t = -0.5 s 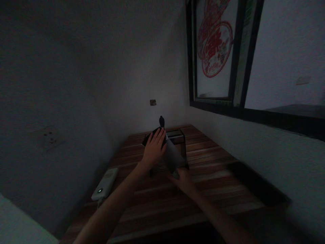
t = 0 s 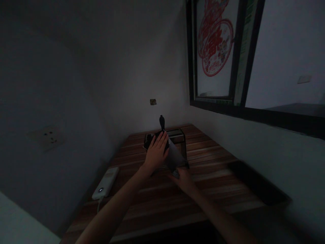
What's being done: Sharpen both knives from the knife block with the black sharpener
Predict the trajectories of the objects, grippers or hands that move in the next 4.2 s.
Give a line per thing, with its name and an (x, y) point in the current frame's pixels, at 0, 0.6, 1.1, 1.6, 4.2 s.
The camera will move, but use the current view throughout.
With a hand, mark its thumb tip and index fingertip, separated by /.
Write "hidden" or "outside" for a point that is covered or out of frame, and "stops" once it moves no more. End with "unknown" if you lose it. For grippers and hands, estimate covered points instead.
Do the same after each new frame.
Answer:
steel cleaver: (171, 153) (168, 149) (167, 149) stops
black sharpener: (156, 140) (170, 157) (171, 160) (167, 153) (167, 154)
left hand: (168, 148)/(169, 136) (182, 172)/(186, 160) (183, 177)/(188, 166) (180, 170)/(184, 158) (179, 166)/(184, 156)
right hand: (169, 175)/(172, 173) (175, 174)/(173, 165) (174, 173)/(174, 162) (172, 176)/(171, 171) (173, 176)/(171, 173)

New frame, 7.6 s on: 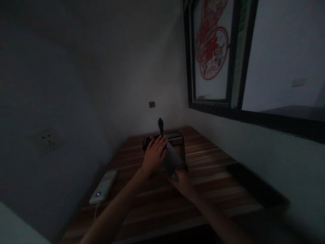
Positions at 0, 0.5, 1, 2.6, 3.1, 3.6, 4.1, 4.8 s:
black sharpener: (154, 140) (152, 139) (161, 151) (161, 149) (153, 140) (155, 142) (163, 152) (169, 160)
left hand: (166, 150)/(169, 140) (165, 147)/(167, 137) (175, 161)/(178, 150) (173, 160)/(177, 149) (165, 147)/(168, 137) (167, 151)/(170, 140) (177, 165)/(179, 153) (182, 176)/(186, 164)
right hand: (169, 177)/(171, 176) (169, 177)/(173, 177) (170, 178)/(170, 173) (169, 177)/(170, 174) (169, 177)/(173, 179) (169, 177)/(172, 177) (171, 180)/(170, 174) (174, 176)/(171, 167)

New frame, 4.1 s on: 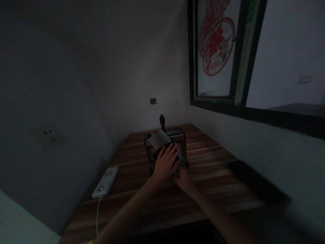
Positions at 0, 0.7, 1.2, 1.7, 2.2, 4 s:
black sharpener: (165, 149) (170, 157) (162, 148) (154, 137) (157, 139) (165, 152)
left hand: (178, 161)/(181, 150) (183, 172)/(187, 161) (175, 159)/(178, 149) (166, 144)/(169, 134) (168, 147)/(171, 135) (179, 164)/(182, 154)
right hand: (172, 176)/(170, 170) (174, 172)/(172, 164) (170, 175)/(171, 171) (169, 173)/(173, 174) (170, 174)/(173, 173) unknown

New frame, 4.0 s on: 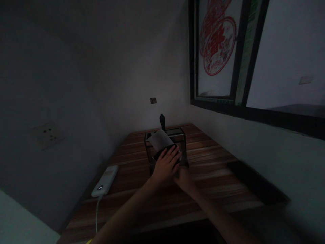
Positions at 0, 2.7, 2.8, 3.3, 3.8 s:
black sharpener: (166, 151) (162, 146) (160, 144) (153, 136) (158, 141)
left hand: (179, 164)/(182, 153) (174, 158)/(178, 148) (172, 155)/(176, 145) (166, 145)/(169, 135) (170, 151)/(173, 139)

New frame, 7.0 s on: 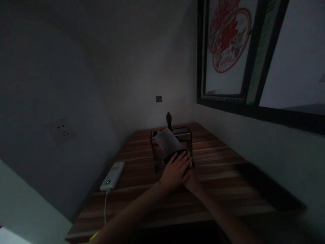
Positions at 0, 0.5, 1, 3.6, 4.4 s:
black sharpener: (176, 156) (176, 157) (168, 148) (172, 151) (160, 134)
left hand: (190, 174)/(193, 160) (189, 175)/(193, 163) (182, 163)/(185, 150) (187, 168)/(190, 155) (173, 143)/(175, 132)

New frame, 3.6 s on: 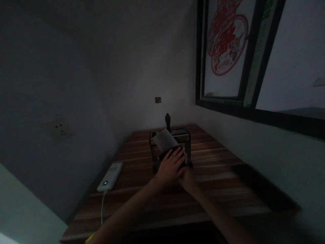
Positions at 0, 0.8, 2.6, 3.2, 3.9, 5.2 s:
black sharpener: (170, 152) (158, 134) (172, 153) (159, 136) (162, 140) (171, 153)
left hand: (185, 169)/(188, 156) (172, 143)/(174, 133) (186, 171)/(189, 157) (172, 146)/(174, 134) (176, 151)/(177, 139) (186, 170)/(189, 157)

